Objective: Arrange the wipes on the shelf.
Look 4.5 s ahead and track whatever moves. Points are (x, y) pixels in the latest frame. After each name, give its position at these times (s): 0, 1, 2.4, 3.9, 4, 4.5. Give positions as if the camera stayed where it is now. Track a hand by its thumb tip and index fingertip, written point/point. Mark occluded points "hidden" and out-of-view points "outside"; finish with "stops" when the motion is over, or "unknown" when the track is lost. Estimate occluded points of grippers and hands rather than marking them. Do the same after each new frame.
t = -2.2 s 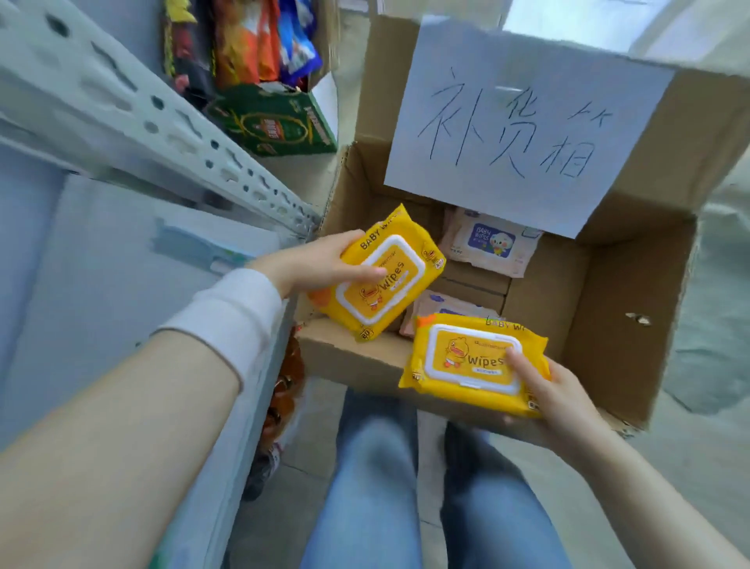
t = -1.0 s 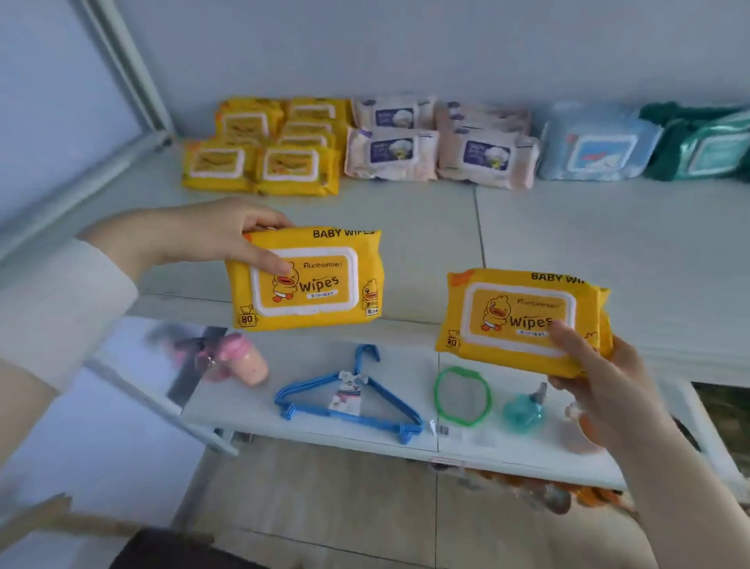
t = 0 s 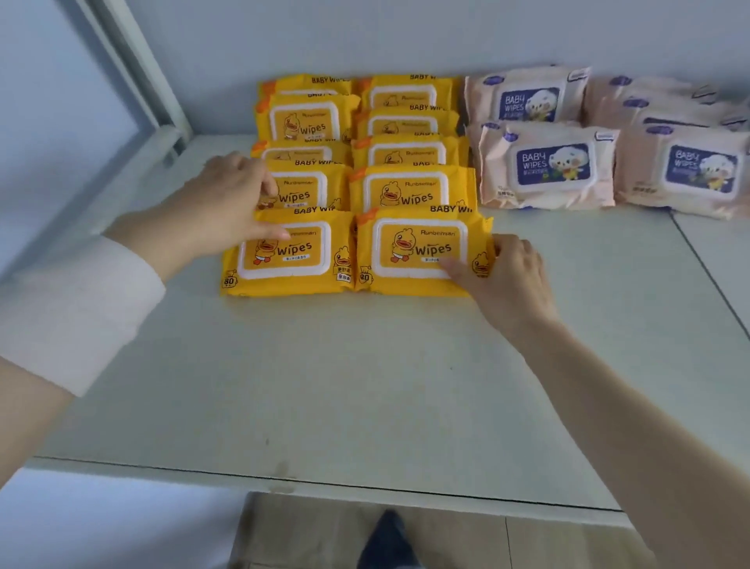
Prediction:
yellow baby wipes pack: (422, 251) hidden hidden hidden (399, 245) (399, 245)
left hand: (292, 239)/(273, 198) outside outside outside outside (658, 356)/(661, 332)
right hand: (440, 257)/(487, 234) outside outside outside unknown

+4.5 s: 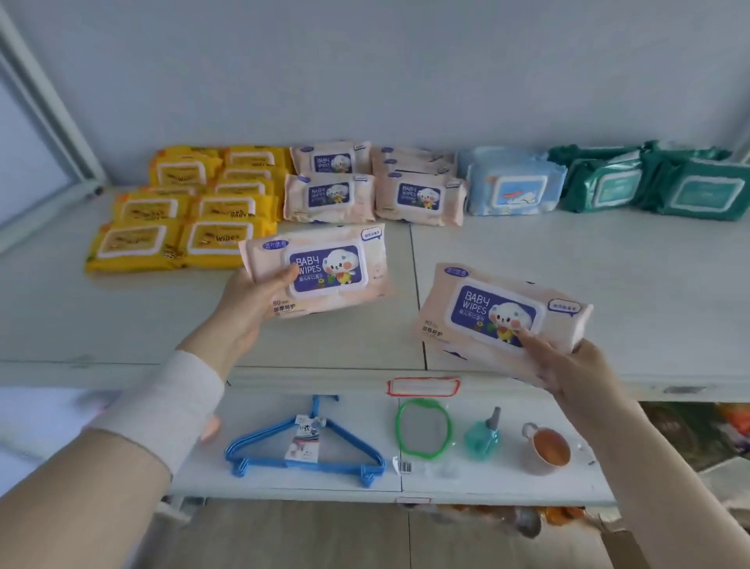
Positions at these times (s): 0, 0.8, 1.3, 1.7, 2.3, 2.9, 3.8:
pink baby wipes pack: (319, 271) (335, 208) (329, 199) stops
pink baby wipes pack: (498, 320) (419, 216) (418, 207) stops
left hand: (299, 269)/(297, 256) (319, 207)/(286, 161) (584, 281)/(566, 264) outside outside outside outside
right hand: (514, 327)/(523, 328) (432, 223)/(475, 205) (663, 347)/(676, 322) outside outside outside outside

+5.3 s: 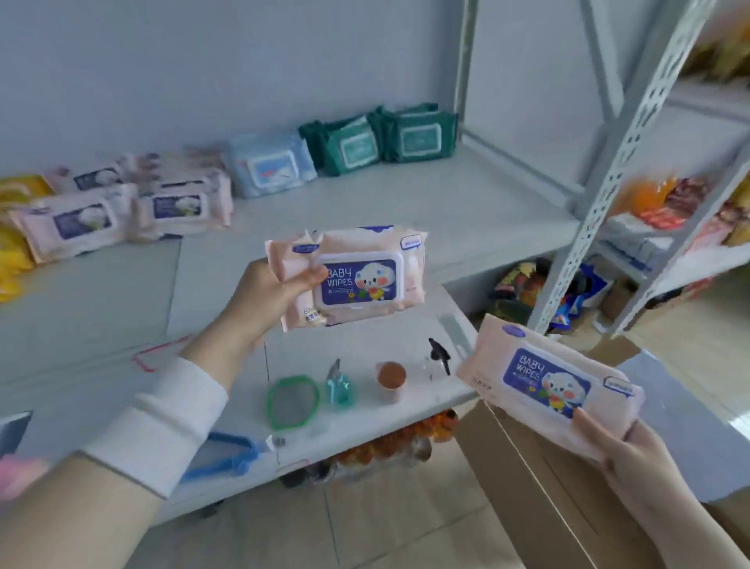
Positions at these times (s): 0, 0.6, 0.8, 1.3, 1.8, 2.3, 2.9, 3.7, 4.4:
pink baby wipes pack: (349, 278) (50, 271) (84, 252) (97, 241) stops
pink baby wipes pack: (548, 384) (195, 244) (209, 224) (199, 226) (192, 231) stops
left hand: (323, 274)/(326, 264) (13, 268)/(11, 258) (47, 242)/(52, 238) (41, 221)/(30, 193) outside outside outside outside outside
right hand: (571, 416)/(566, 400) (162, 248)/(221, 239) (208, 224)/(220, 211) (178, 215)/(196, 169) outside outside outside outside outside

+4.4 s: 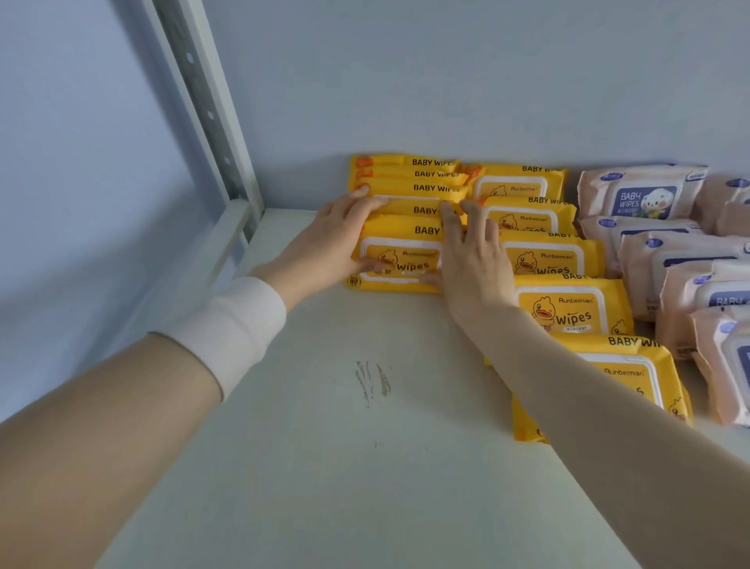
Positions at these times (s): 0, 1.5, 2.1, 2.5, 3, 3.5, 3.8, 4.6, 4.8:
yellow baby wipes pack: (404, 255) (470, 245) stops
yellow baby wipes pack: (604, 387) (601, 397) (583, 350) (570, 334) (545, 282) (542, 265) (538, 258) (529, 254) (541, 258)
yellow baby wipes pack: (410, 209) (384, 203) stops
yellow baby wipes pack: (565, 311) (565, 310) (577, 288) (567, 276) (540, 230) (569, 220) (564, 211) (564, 208) (580, 214)
yellow baby wipes pack: (546, 258) (546, 258) (551, 255) (552, 248) (567, 212) (559, 200) (559, 193) (571, 193) (597, 201)
yellow baby wipes pack: (524, 218) (524, 218) (535, 220) (544, 218) (568, 191) (531, 178) stops
left hand: (385, 268)/(382, 195) (550, 285)/(524, 283) (558, 210)/(536, 231) (590, 195)/(530, 238) (599, 183)/(560, 201) (512, 277)/(528, 195) (504, 265)/(519, 189) (513, 261)/(518, 183) (544, 262)/(530, 185)
right hand: (419, 273)/(445, 195) (603, 416)/(586, 337) (580, 369)/(574, 262) (568, 352)/(571, 259) (544, 296)/(562, 230) (571, 272)/(603, 215) (570, 255)/(601, 205) (567, 280)/(575, 278) (576, 296)/(563, 287)

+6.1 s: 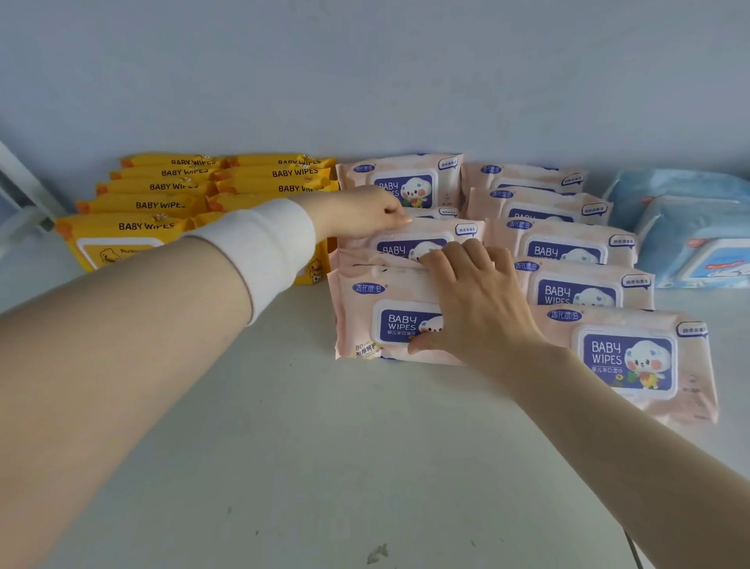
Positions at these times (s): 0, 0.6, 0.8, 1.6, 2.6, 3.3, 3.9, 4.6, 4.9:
pink baby wipes pack: (381, 260) (375, 258) (374, 256) (365, 201) (417, 200) (473, 200) (552, 199) stops
pink baby wipes pack: (582, 291) (582, 291) (582, 291) (582, 291) (582, 291) (582, 291) (576, 270) (551, 261) (542, 264)
pink baby wipes pack: (404, 317) (401, 312) (400, 311) (387, 250) (399, 245) (609, 250) stops
pink baby wipes pack: (627, 361) (627, 361) (627, 361) (627, 361) (627, 361) (627, 361) (567, 336) (544, 329) (539, 327)
pink baby wipes pack: (416, 241) (382, 240) (382, 240) (377, 191) (423, 186) (388, 182) stops
pink baby wipes pack: (422, 216) (404, 224) (408, 221) (423, 176) (414, 171) (393, 165) stops
pink baby wipes pack: (562, 244) (562, 244) (562, 244) (562, 244) (562, 244) (562, 244) (562, 244) (580, 239) (536, 237)
pink baby wipes pack: (541, 208) (541, 208) (541, 208) (541, 208) (541, 208) (541, 208) (541, 208) (590, 206) (555, 214)
left hand: (411, 222)/(398, 232) (413, 217)/(402, 203) (424, 231)/(402, 227) (420, 170)/(421, 162) (390, 252)/(383, 164) (533, 213)/(536, 191) (569, 279)/(552, 276) (597, 250)/(582, 248) (583, 201)/(568, 210)
right hand: (409, 367)/(440, 285) (411, 357)/(436, 267) (410, 359)/(436, 269) (393, 277)/(411, 196) (426, 267)/(490, 233) (584, 330)/(587, 243) (623, 370)/(627, 267) (616, 371)/(622, 280) (611, 374)/(614, 276)

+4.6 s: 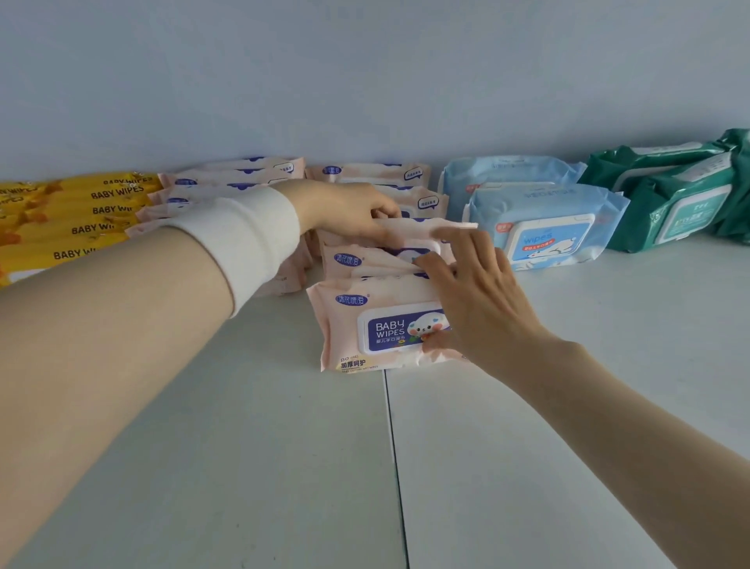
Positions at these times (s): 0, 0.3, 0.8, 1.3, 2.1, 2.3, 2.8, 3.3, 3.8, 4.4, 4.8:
pink baby wipes pack: (373, 260) (369, 263) (365, 252) (351, 227) (402, 202) (402, 200) (418, 202) (402, 205) (429, 212) (368, 205) (368, 205)
pink baby wipes pack: (393, 326) (391, 323) (387, 314) (384, 268) (384, 257) (381, 255) (378, 261) (378, 261) (375, 260) (426, 273) (426, 273)
pink baby wipes pack: (404, 235) (364, 237) (363, 227) (385, 197) (403, 186) (402, 185) (422, 189) (405, 190) (430, 193) (364, 188) (364, 188)
pink baby wipes pack: (408, 202) (388, 211) (398, 205) (395, 179) (370, 163) (370, 163) (402, 169) (381, 171) stops
light blue wipes pack: (547, 229) (547, 229) (547, 229) (547, 229) (547, 229) (547, 229) (547, 229) (547, 229) (547, 229) (518, 233) (494, 222)
left hand: (409, 246)/(395, 245) (394, 198)/(394, 208) (376, 215)/(374, 201) (410, 218)/(384, 148) (373, 271)/(364, 170) (371, 259)/(363, 173) (417, 263)/(414, 167) (356, 272)/(366, 173) (423, 248)/(419, 175) (535, 257)/(507, 169) (487, 234)/(481, 157)
right hand: (430, 363)/(432, 273) (429, 367)/(430, 269) (428, 348)/(430, 257) (405, 273)/(397, 189) (405, 275)/(461, 232) (406, 263)/(434, 259) (400, 268)/(439, 248) (400, 273)/(437, 257) (468, 302)/(488, 266) (585, 273)/(609, 238) (533, 236)/(560, 227)

